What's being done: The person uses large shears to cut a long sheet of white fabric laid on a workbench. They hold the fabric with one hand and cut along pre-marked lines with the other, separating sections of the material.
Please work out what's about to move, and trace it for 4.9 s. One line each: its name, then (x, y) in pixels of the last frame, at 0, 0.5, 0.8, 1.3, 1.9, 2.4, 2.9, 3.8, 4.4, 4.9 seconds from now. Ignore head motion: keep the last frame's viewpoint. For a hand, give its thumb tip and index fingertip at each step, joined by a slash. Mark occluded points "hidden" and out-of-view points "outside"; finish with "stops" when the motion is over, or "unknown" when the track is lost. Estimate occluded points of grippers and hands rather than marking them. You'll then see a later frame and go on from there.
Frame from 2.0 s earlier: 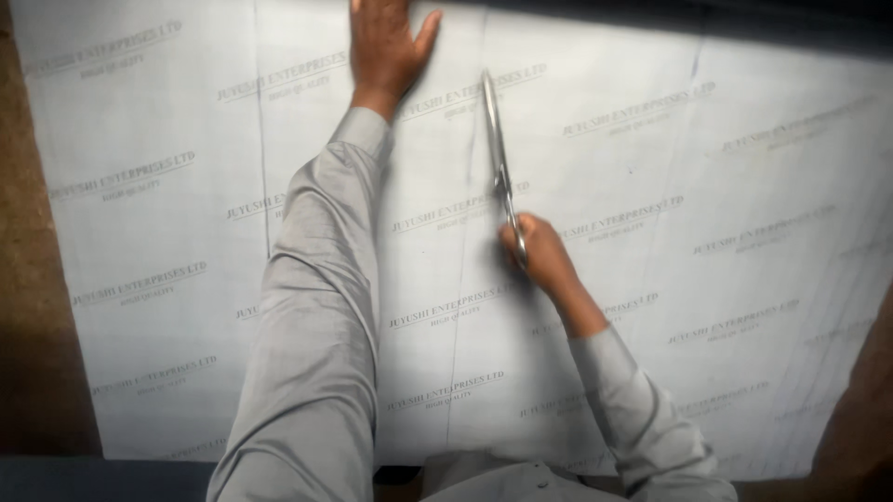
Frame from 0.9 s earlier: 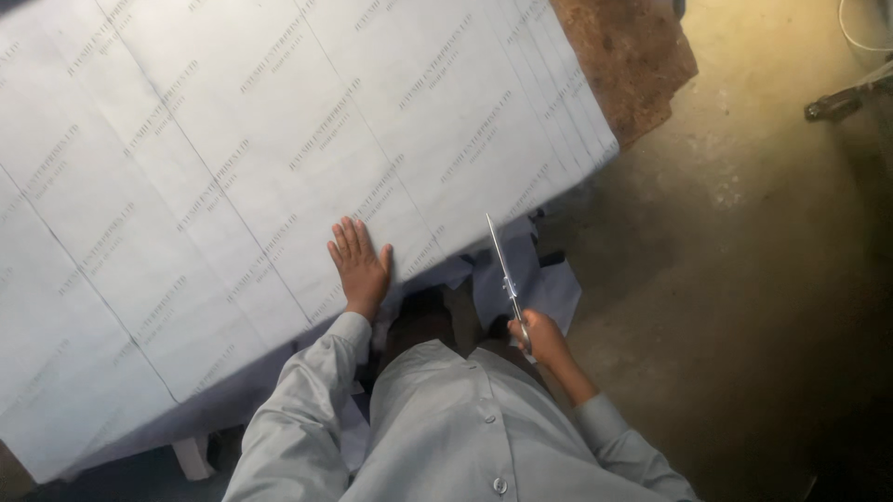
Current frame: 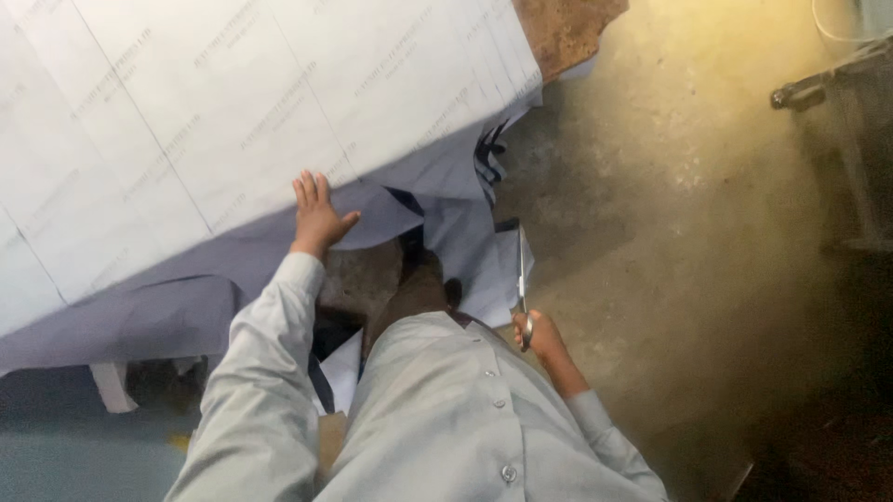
large metal shears: (522, 286) (543, 201) (570, 162) (653, 124) (619, 161) (618, 184) (596, 172) (560, 161) (553, 142) (550, 127)
white printed fabric sheet: (223, 119) (223, 119) (223, 119) (223, 119) (353, 129) (360, 116) (357, 128) (361, 137) (354, 126) (355, 120)
left hand: (358, 211)/(318, 172) (417, 185)/(410, 178) (505, 152)/(496, 149) (534, 117)/(523, 126) (545, 135)/(536, 140) (557, 131)/(551, 132) (558, 152)/(551, 146) (553, 160)/(551, 155) stops
right hand: (512, 312)/(513, 320) (531, 235)/(532, 243) (565, 197)/(565, 206) (660, 158)/(661, 168) (637, 193)/(636, 198) (643, 210)/(643, 219) (617, 201)/(619, 209) (570, 194)/(571, 199) (561, 174)/(565, 181) (558, 156)/(560, 165)

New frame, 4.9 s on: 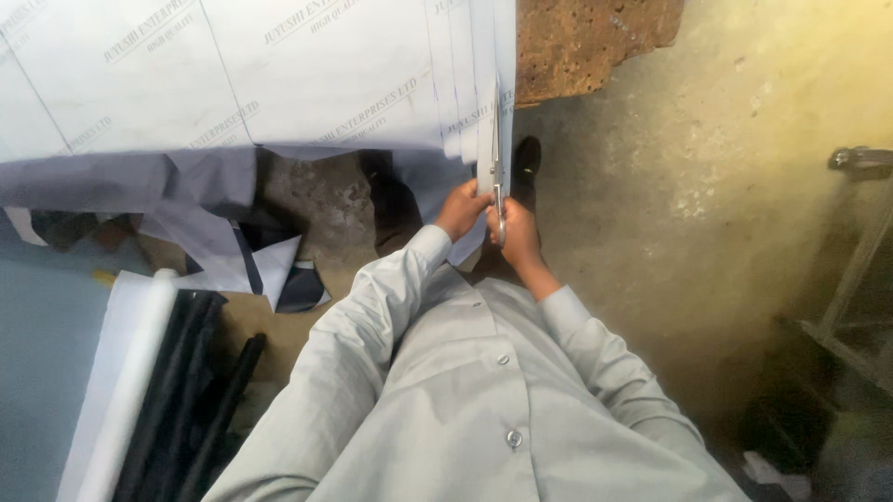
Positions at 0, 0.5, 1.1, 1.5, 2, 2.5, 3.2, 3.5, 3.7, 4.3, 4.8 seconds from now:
large metal shears: (497, 167) (495, 131) (495, 78) (493, 60) (490, 10) outside outside outside outside outside outside
white printed fabric sheet: (254, 75) (249, 67) (241, 58) (234, 50) (218, 32) (201, 3) outside (224, 10) stops
left hand: (496, 197)/(498, 189) (492, 196)/(496, 187) (494, 195)/(494, 182) (493, 194)/(492, 181) (492, 195)/(491, 180) (492, 195)/(492, 183) (466, 177)/(457, 164) (465, 45)/(458, 15) (497, 71)/(490, 19) (501, 78)/(502, 22) (498, 78)/(503, 20)
right hand: (489, 207)/(490, 216) (488, 172)/(493, 182) (489, 129)/(491, 140) (485, 109)/(490, 119) (481, 61)/(487, 74) (476, 2)/(484, 19) (476, 5)/(486, 17) outside/(484, 8) outside/(486, 8) outside outside

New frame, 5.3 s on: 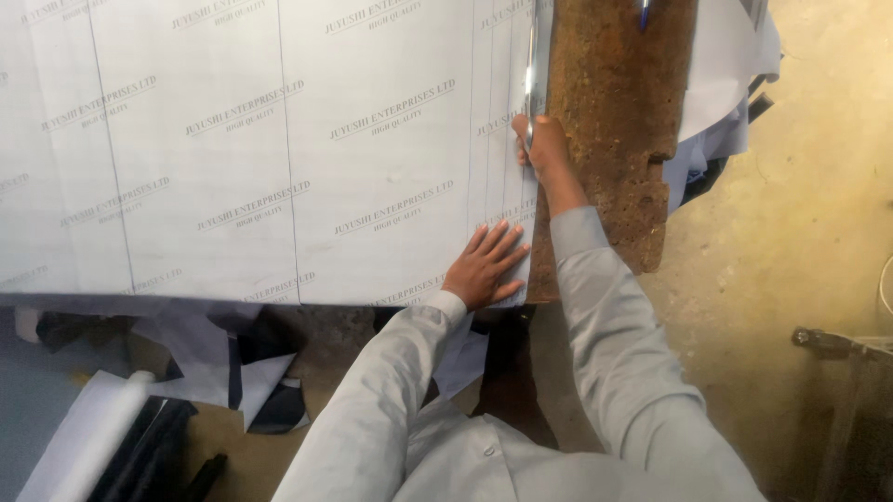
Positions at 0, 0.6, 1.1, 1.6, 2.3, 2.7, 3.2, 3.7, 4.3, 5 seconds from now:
large metal shears: (530, 81) (532, 44) (533, 30) outside outside outside outside outside outside (535, 289)
left hand: (524, 285)/(532, 246) (525, 284)/(533, 246) (527, 282)/(534, 244) (524, 280)/(531, 244) (523, 279)/(530, 243) (524, 277)/(531, 241) (521, 278)/(529, 242) (520, 276)/(528, 241) (522, 278)/(530, 242) (499, 336)/(487, 314)
right hand: (515, 122)/(518, 139) (517, 88)/(520, 101) (516, 71)/(520, 86) (521, 38)/(530, 50) (525, 1)/(533, 6) outside outside outside (524, 28)/(526, 32) (524, 331)/(529, 336)

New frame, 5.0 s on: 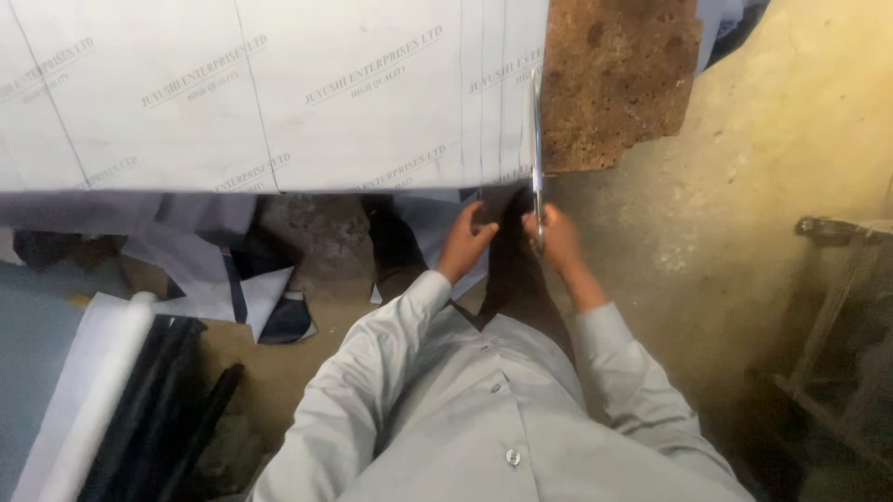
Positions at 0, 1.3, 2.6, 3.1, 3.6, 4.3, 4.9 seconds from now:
large metal shears: (537, 170) (535, 313) (500, 269) (502, 240) (499, 222) (499, 191) (502, 148)
white printed fabric sheet: (268, 95) (273, 126) (289, 125) (280, 110) (277, 107) (279, 110) (272, 102)
left hand: (498, 224)/(485, 203) (503, 254)/(502, 244) (499, 256)/(497, 259) (495, 254)/(497, 257) (491, 252)/(494, 251) (493, 255)/(493, 255) (497, 255)/(497, 254)
right hand: (525, 216)/(531, 223) (545, 357)/(549, 362) (490, 300)/(493, 306) (492, 279)/(492, 286) (489, 258)/(492, 265) (492, 227)/(495, 233) (489, 187)/(493, 200)

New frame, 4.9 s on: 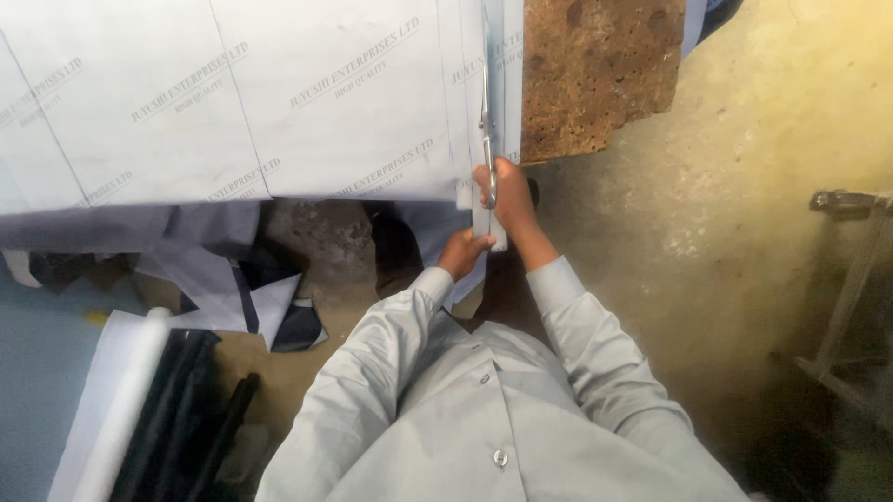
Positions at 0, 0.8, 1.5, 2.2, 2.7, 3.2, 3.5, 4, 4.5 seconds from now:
large metal shears: (486, 128) (482, 77) (477, 8) outside outside outside outside outside outside
white printed fabric sheet: (257, 100) (251, 98) (241, 78) (235, 65) (236, 53) stops
left hand: (493, 240)/(493, 240) (491, 242)/(492, 238) (489, 239)/(491, 237) (483, 239)/(474, 226) unknown
right hand: (475, 169)/(481, 182) (472, 119)/(478, 132) (483, 52)/(480, 64) (468, 16)/(491, 18) (466, 14)/(479, 29) (465, 16)/(475, 32) (462, 15)/(470, 32) (464, 11)/(469, 27) outside

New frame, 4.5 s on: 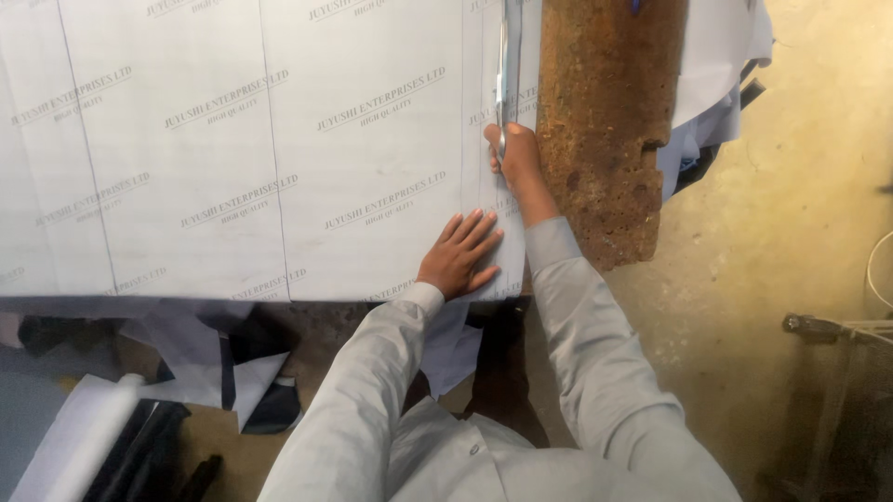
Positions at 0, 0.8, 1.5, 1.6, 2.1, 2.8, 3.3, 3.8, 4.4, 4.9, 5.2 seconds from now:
large metal shears: (501, 92) (503, 44) (503, 1) outside outside outside outside outside outside (509, 109) (513, 227)
left hand: (499, 269)/(504, 230) (499, 268)/(505, 230) (500, 266)/(505, 228) (500, 265)/(505, 227) (499, 262)/(503, 225) (498, 261)/(503, 225) (498, 260)/(502, 223) (497, 260)/(502, 223) (498, 260)/(501, 221) (494, 256)/(491, 220) (482, 294)/(477, 281)
right hand: (487, 131)/(492, 144) (488, 88)/(490, 99) (491, 46)/(494, 58) (489, 33)/(493, 45) outside/(499, 3) outside outside outside outside (501, 128)/(508, 133) (498, 268)/(506, 276)

